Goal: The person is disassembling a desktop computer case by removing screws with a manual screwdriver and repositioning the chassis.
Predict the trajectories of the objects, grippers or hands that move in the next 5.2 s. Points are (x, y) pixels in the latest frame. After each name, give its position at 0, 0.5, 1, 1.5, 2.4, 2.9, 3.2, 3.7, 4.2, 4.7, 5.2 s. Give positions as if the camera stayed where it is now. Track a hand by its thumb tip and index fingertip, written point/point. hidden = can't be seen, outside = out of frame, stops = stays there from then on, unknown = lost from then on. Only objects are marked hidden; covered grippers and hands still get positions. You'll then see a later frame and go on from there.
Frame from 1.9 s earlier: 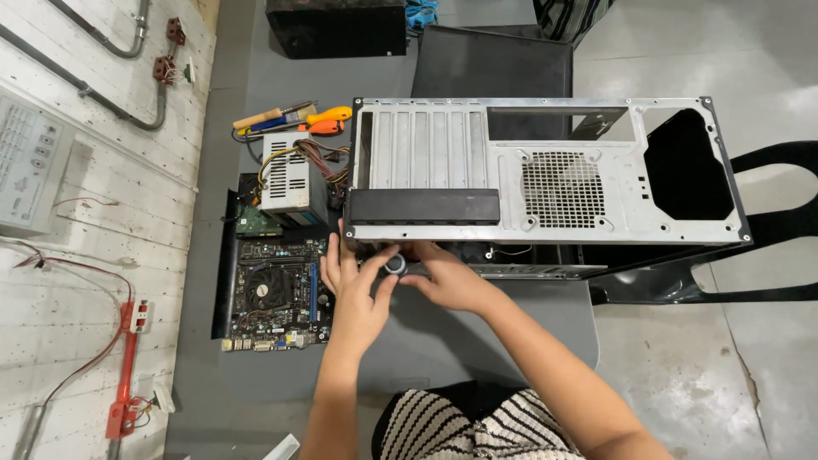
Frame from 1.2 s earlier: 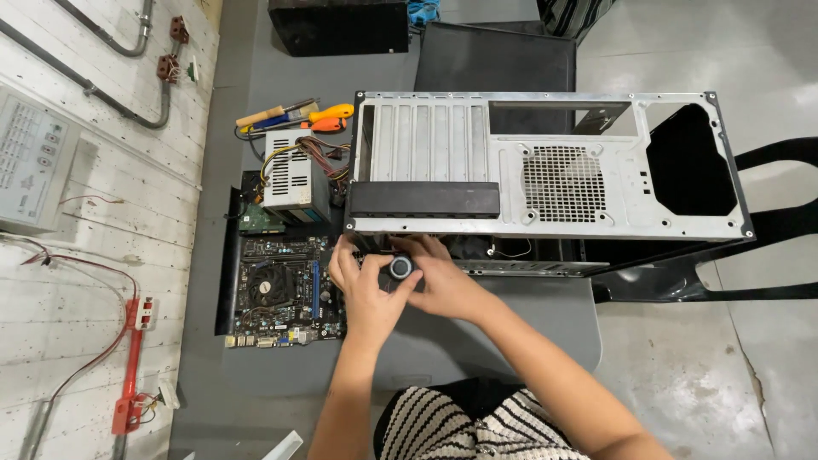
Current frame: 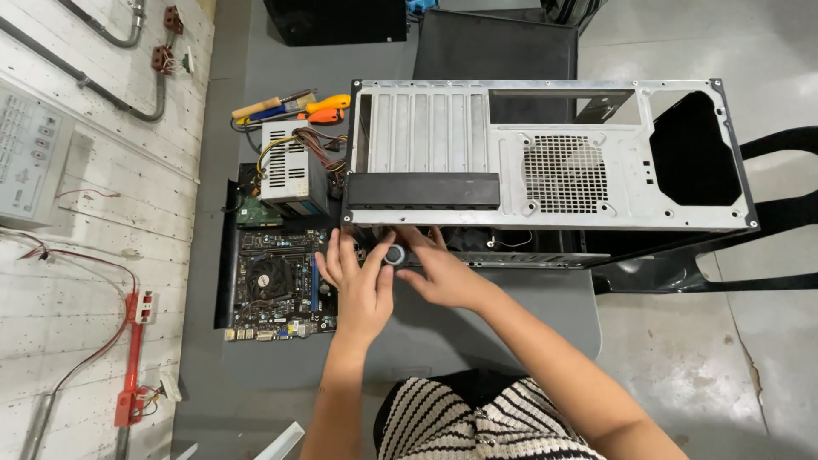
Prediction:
open metal computer case: (541, 165) (541, 165) (541, 165) (541, 165) (541, 165) (541, 165) (529, 168) (590, 217) (627, 257) (628, 260) (607, 212)
blue and gray screwdriver: (394, 256) (397, 263) (427, 256) (497, 284) (542, 324) (611, 321) (706, 329) (716, 347) (756, 342) outside outside
left hand: (390, 264)/(391, 238) (410, 273)/(386, 253) (356, 287)/(349, 274) (396, 313)/(411, 303) (357, 187)/(354, 179) (355, 230)/(350, 208) (321, 180)/(314, 139) (471, 338)/(416, 279) (483, 238)/(484, 199) (551, 231)/(566, 214) (594, 295)/(571, 251)
right hand: (396, 272)/(391, 228) (399, 280)/(388, 227) (413, 281)/(421, 244) (505, 302)/(509, 256) (543, 331)/(560, 304) (623, 337)/(646, 306) (745, 313)/(741, 276) (705, 331)/(708, 278) (718, 325)/(750, 278) outside outside

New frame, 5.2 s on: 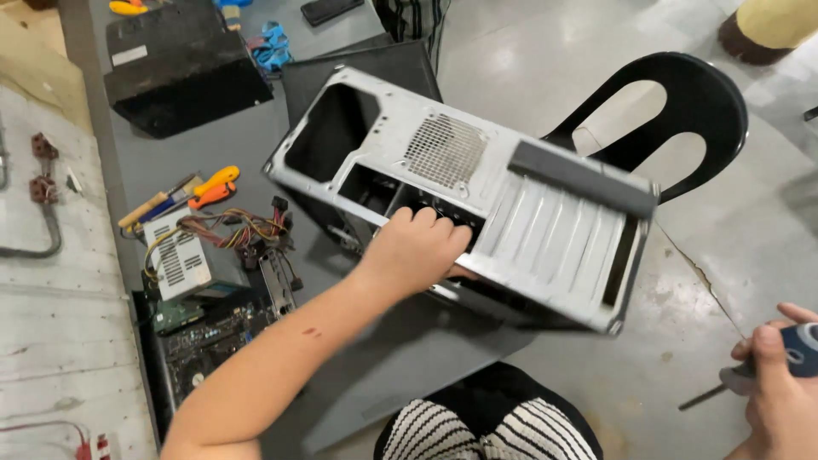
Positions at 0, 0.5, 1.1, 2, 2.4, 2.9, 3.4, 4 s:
blue and gray screwdriver: (777, 360) (559, 336) (437, 351) (428, 349) (423, 346) (414, 350) (383, 340) (382, 338)
left hand: (481, 277)/(441, 247) (509, 415)/(516, 388) (392, 355)/(392, 349) (404, 360)/(405, 353) (403, 362)/(404, 354) (391, 367)/(394, 356) (380, 350)/(371, 312) (386, 340)/(368, 331)
right hand: (765, 324)/(786, 306) (545, 360)/(559, 313) (427, 372)/(432, 333) (419, 367)/(423, 331) (413, 365)/(418, 328) (408, 368)/(407, 332) (399, 350)/(382, 312) (383, 347)/(370, 314)

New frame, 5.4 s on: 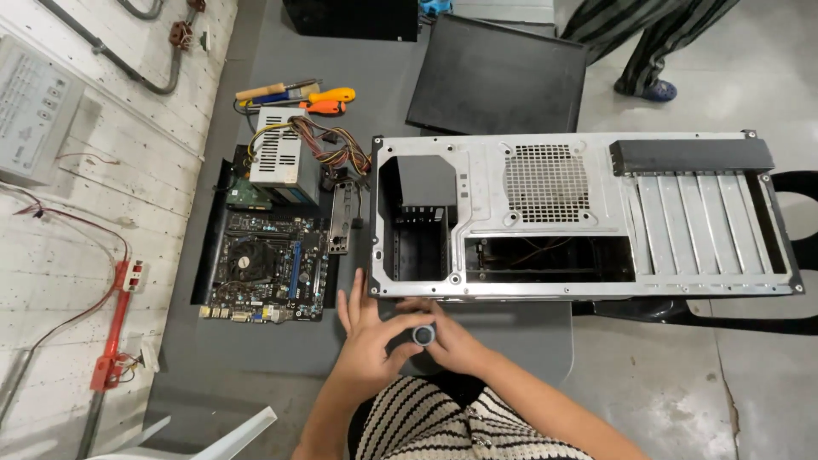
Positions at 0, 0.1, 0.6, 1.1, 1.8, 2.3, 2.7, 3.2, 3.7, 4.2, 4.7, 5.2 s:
blue and gray screwdriver: (423, 335) (425, 329) (426, 327) (430, 316) (417, 306) (422, 300) (425, 300) (428, 301) (422, 315) (420, 309) (426, 318) (415, 321)
left hand: (418, 345)/(436, 317) (431, 344)/(419, 325) (422, 334)/(427, 315) (452, 337)/(431, 301) (407, 313)/(417, 291) (430, 323)/(423, 283) (442, 312)/(409, 297) (434, 315)/(416, 295) (451, 340)/(423, 286) (443, 322)/(418, 288) (422, 350)/(416, 311) (444, 332)/(409, 315)
right hand: (412, 332)/(400, 313) (411, 338)/(409, 303) (417, 329)/(408, 304) (426, 328)/(432, 301) (413, 316)/(415, 263) (422, 315)/(431, 285) (433, 321)/(442, 291) (436, 319)/(439, 293) (419, 327)/(431, 293) (410, 334)/(420, 288) (419, 320)/(417, 286) (428, 322)/(420, 293)

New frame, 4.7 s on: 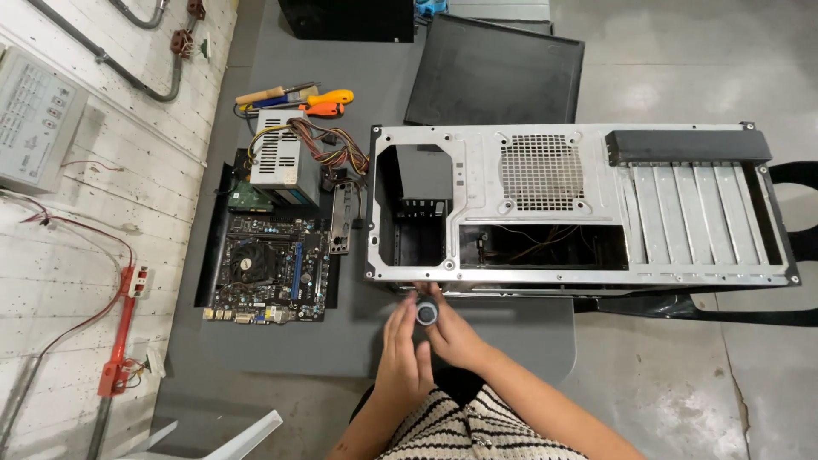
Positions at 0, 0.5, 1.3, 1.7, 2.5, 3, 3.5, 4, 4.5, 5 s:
blue and gray screwdriver: (426, 313) (414, 317) (422, 316) (406, 312) (456, 315) (538, 318) (553, 332) (540, 364) (586, 341) (570, 318)
left hand: (422, 344)/(415, 306) (443, 327)/(408, 311) (432, 333)/(434, 292) (438, 324)/(397, 287) (373, 309)/(367, 298) (408, 329)/(419, 320) (340, 244)/(337, 247) (328, 210)/(324, 196) (416, 343)/(424, 338) (491, 316)/(490, 296)
right hand: (419, 316)/(416, 282) (427, 318)/(419, 290) (424, 324)/(421, 294) (416, 322)/(410, 293) (440, 331)/(457, 292) (548, 331)/(553, 292) (558, 339)/(568, 310) (539, 364)/(556, 351) (578, 348)/(620, 337) (545, 321)/(589, 305)

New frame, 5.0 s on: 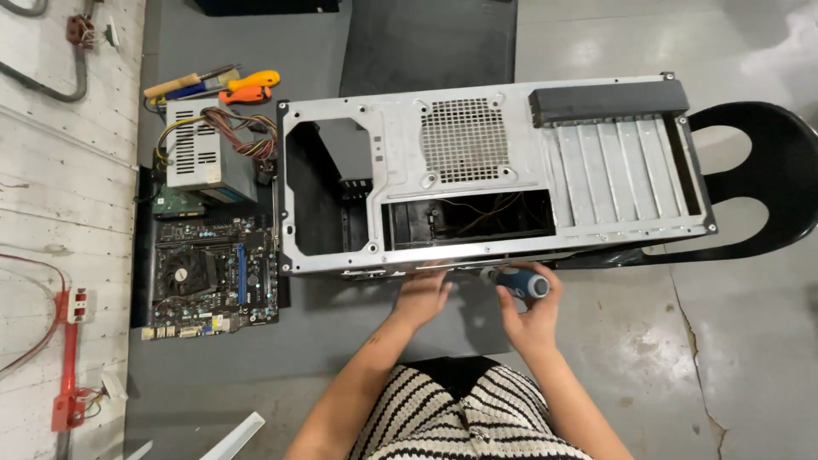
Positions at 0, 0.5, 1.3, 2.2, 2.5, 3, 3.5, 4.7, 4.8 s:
blue and gray screwdriver: (518, 281) (510, 284) (505, 283) (507, 283) (492, 282) (508, 279) (506, 281) (494, 283) (493, 285)
left hand: (448, 288)/(446, 268) (452, 269)/(437, 271) (454, 270)/(442, 265) (453, 283)/(439, 287) (452, 269)/(438, 270) (449, 282)/(441, 275) stops
right hand: (495, 287)/(534, 265) (489, 289)/(524, 267) (487, 291)/(515, 267) (494, 293)/(518, 268) (486, 294)/(493, 264) (502, 294)/(512, 269) (504, 295)/(517, 272) (493, 299)/(491, 281) (493, 297)/(492, 277)

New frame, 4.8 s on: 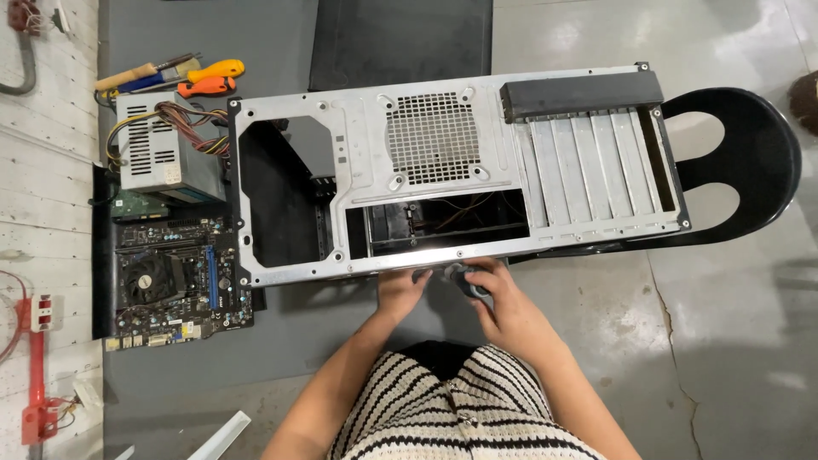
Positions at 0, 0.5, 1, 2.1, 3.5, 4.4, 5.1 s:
left hand: (432, 274)/(418, 273) (451, 312)/(456, 297) (467, 311)/(452, 236) (467, 303)/(459, 276) (464, 289)/(470, 282) (475, 315)/(466, 279) (459, 302)/(471, 263)
right hand: (471, 298)/(469, 278) (466, 304)/(466, 277) (458, 318)/(441, 277) (460, 314)/(469, 273) (448, 305)/(464, 276) (465, 303)/(456, 269) (470, 301)/(454, 274)

